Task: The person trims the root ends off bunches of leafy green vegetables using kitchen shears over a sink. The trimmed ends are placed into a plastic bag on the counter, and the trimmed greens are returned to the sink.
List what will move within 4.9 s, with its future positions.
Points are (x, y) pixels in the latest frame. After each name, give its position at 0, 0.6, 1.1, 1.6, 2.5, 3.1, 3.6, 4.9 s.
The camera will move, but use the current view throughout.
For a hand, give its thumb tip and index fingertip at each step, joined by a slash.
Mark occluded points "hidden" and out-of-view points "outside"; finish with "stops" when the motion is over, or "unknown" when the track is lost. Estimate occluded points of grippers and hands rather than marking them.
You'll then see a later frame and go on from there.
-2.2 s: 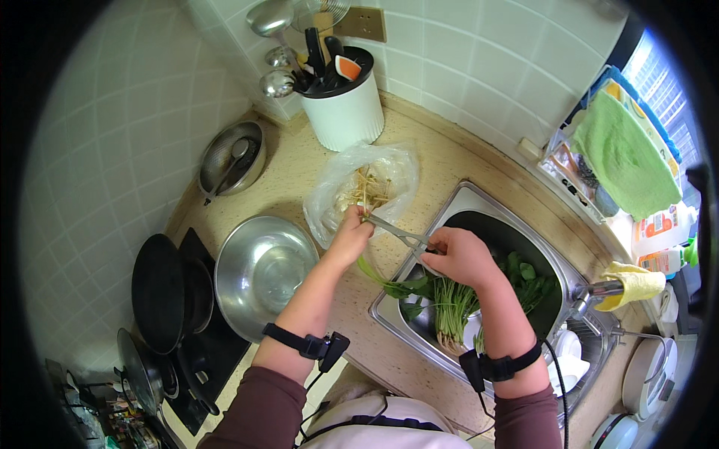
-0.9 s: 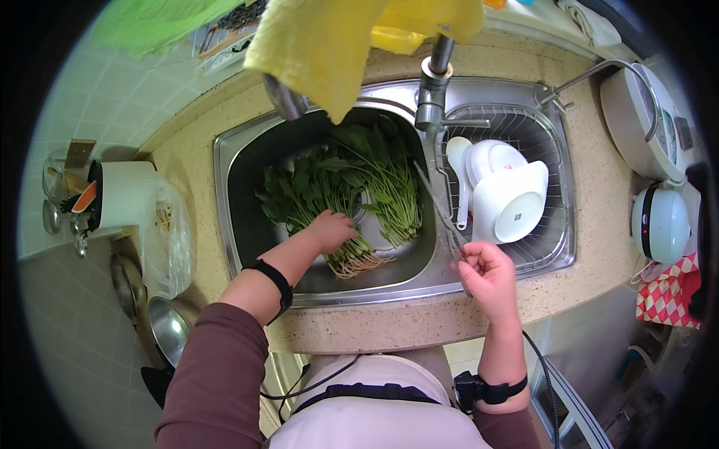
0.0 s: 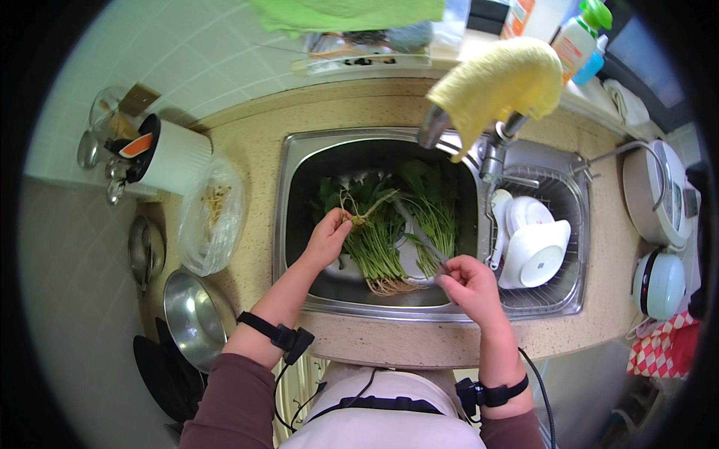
metal kitchen shears: (427, 249) (384, 223) (374, 230) (285, 219) (238, 223) (240, 214) (243, 219) (240, 226)
bunch of leafy greens: (362, 224) (350, 216) (327, 218) (271, 249) (249, 264) (247, 265) (248, 270) (262, 276)
left hand: (350, 223)/(352, 221) (342, 202)/(347, 200) (306, 200)/(312, 199) (247, 214)/(256, 212) (219, 228)/(223, 220) (213, 226)/(225, 221) (212, 229)/(223, 215) (234, 232)/(240, 219)
right hand: (439, 280)/(444, 273) (399, 246)/(414, 239) (392, 255)/(404, 246) (309, 244)/(327, 230) (255, 233)/(270, 221) (255, 226)/(270, 214) (259, 232)/(273, 218) (260, 232)/(271, 214)

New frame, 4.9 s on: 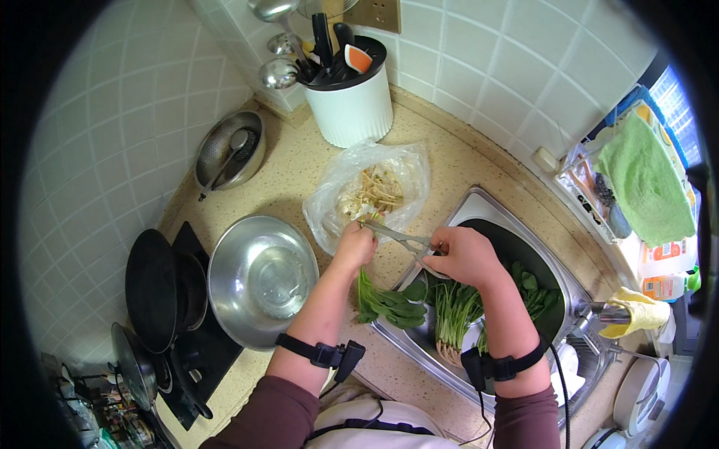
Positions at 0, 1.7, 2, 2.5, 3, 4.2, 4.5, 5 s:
metal kitchen shears: (401, 238) (538, 390) (532, 391) (515, 363) (435, 270) (408, 240) (411, 235) (399, 240)
bunch of leafy greens: hidden (464, 312) (454, 309) (478, 317) (395, 277) (371, 277) stops
left hand: (371, 227)/(382, 218) (461, 333)/(468, 335) (444, 331)/(447, 332) (471, 306)/(480, 298) (382, 232)/(393, 233) (359, 217)/(374, 224) (362, 217)/(372, 223) (370, 226)/(375, 227)
right hand: (426, 264)/(439, 252) (523, 421)/(529, 414) (519, 420)/(526, 413) (511, 395)/(517, 387) (445, 305)/(456, 300) (415, 259)/(429, 266) (414, 251)/(427, 259) (417, 268)/(438, 262)

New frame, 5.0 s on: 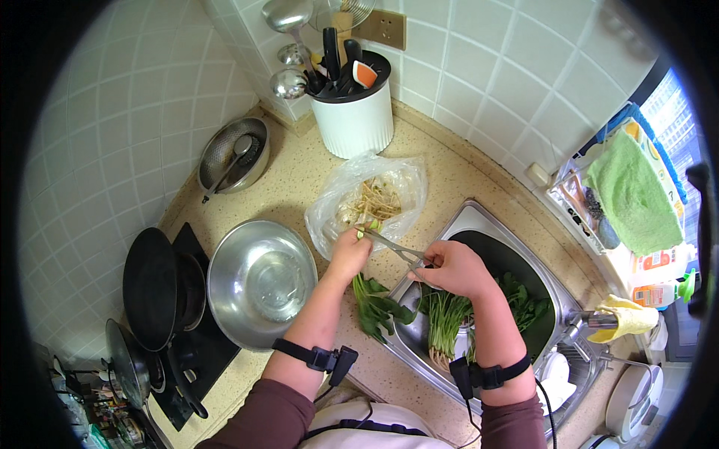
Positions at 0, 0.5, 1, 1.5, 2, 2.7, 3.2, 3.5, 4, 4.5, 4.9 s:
metal kitchen shears: (397, 248) (404, 239) (551, 341) (532, 410) (530, 397) (518, 383) (445, 297) (422, 277) (407, 246) (405, 241) (412, 242)
bunch of leafy greens: (365, 288) (363, 288) (471, 311) (496, 330) hidden hidden hidden hidden hidden hidden hidden
bunch of leafy greens: hidden hidden hidden hidden (443, 317) (471, 325) (402, 304) (378, 297) (368, 283) stops
left hand: (368, 235)/(373, 235) (375, 227)/(377, 235) (493, 351)/(498, 347) (493, 364)/(498, 366) (435, 337)/(439, 339) (476, 334)/(477, 330) (415, 264)/(414, 262) (388, 250)/(381, 251) (371, 224)/(371, 227) (365, 221)/(375, 230) (371, 224)/(379, 234)
right hand: (413, 275)/(433, 270) (410, 258)/(427, 260) (543, 355)/(545, 354) (522, 425)/(526, 422) (519, 423)/(524, 418) (511, 412)/(516, 405) (453, 332)/(462, 324) (437, 305)/(446, 303) (419, 268)/(431, 271) (421, 266)/(434, 267) (422, 263)/(433, 265)

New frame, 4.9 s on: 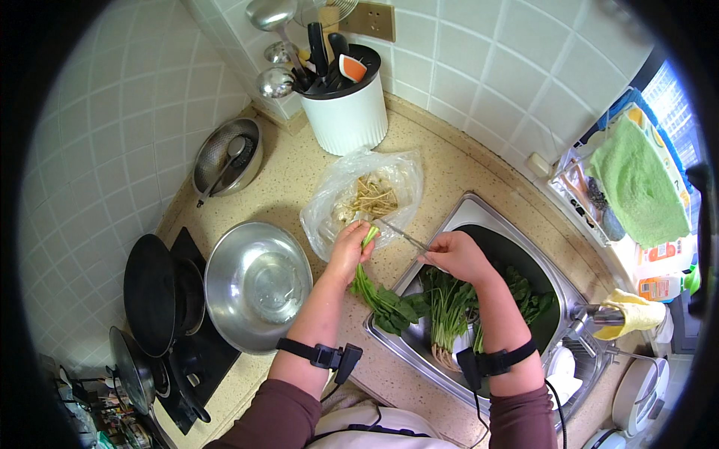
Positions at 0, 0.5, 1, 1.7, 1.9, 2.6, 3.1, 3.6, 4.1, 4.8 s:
metal kitchen shears: (410, 239) (403, 241) (407, 237) (411, 237) (454, 234) (544, 397) (540, 393) (535, 386) (527, 381) (507, 357)
bunch of leafy greens: (366, 284) (368, 287) (367, 289) (366, 291) (375, 298) (494, 322) hidden hidden hidden hidden
bunch of leafy greens: hidden hidden hidden hidden hidden hidden (439, 293) (438, 298) (445, 307) (460, 308)
left hand: (367, 221)/(376, 232) (383, 230)/(378, 228) (366, 221)/(376, 223) (360, 222)/(374, 222) (392, 239)/(384, 237) (481, 358)/(487, 358) (423, 324)/(433, 330) (427, 331)/(438, 338) (433, 329)/(449, 320) (473, 295)/(472, 291)
right hand: (420, 260)/(432, 262) (425, 264)/(436, 262) (423, 264)/(436, 260) (417, 257)/(432, 259) (453, 249)/(458, 259) (532, 418)/(536, 413) (527, 418)/(532, 413) (522, 418)/(527, 413) (516, 410)/(520, 405) (501, 388)/(505, 384)

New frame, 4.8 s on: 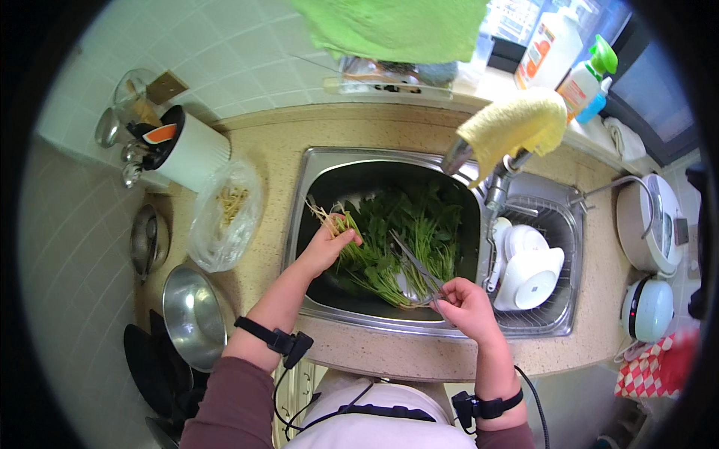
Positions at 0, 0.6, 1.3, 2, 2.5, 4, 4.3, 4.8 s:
metal kitchen shears: (421, 268) (293, 230) (272, 204) (511, 278) (414, 212) (266, 205) (256, 231) (259, 224)
bunch of leafy greens: (354, 248) (279, 262) (272, 250) (424, 243) hidden hidden hidden hidden
large bunch of leafy greens: hidden hidden hidden hidden (383, 233) (268, 279) (262, 275) (263, 276)
left hand: (350, 230)/(351, 227) (258, 224)/(264, 220) (241, 221)/(245, 213) (435, 288)/(461, 283) (365, 193)/(383, 197) (247, 237)/(241, 231) (242, 236)/(238, 232) (246, 234)/(245, 232)
right hand: (434, 304)/(441, 298) (318, 253)/(334, 237) (285, 221)/(296, 218) (507, 303)/(510, 302) (404, 259)/(421, 241) (285, 223)/(298, 207) (272, 250)/(294, 228) (277, 238)/(294, 217)

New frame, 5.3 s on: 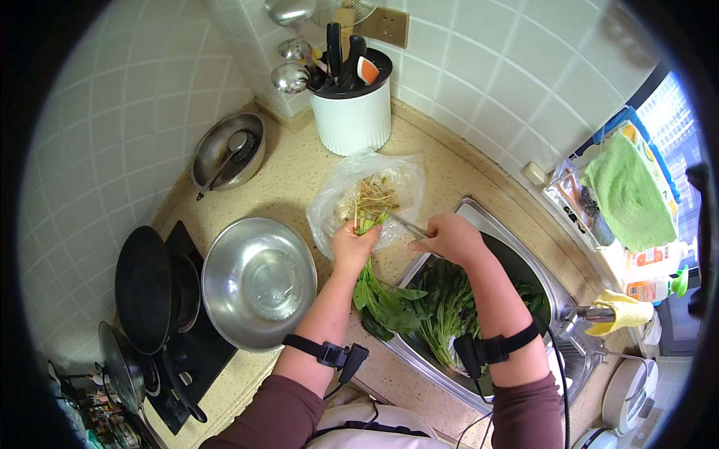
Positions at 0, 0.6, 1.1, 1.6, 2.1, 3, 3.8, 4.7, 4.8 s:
metal kitchen shears: (411, 228) (417, 238) (415, 237) (403, 237) (403, 228) (412, 236) (532, 405) (517, 399) (515, 396)
large bunch of leafy greens: (368, 283) (368, 284) (369, 286) (372, 286) (376, 282) (377, 288) (507, 316) (484, 328) (484, 328)
left hand: (376, 227)/(374, 228) (380, 232)/(375, 215) (382, 233)/(363, 207) (382, 232)/(364, 206) (383, 235)/(377, 212) (387, 245)/(378, 231) (494, 353)/(496, 354) (424, 355)/(434, 350) (440, 352)/(447, 346)
right hand: (413, 254)/(434, 247) (426, 261)/(448, 257) (420, 264)/(440, 255) (420, 262)/(441, 251) (420, 259)/(444, 245) (419, 253)/(441, 251) (518, 422)/(529, 424) (505, 425)/(514, 425) (504, 423)/(512, 422)

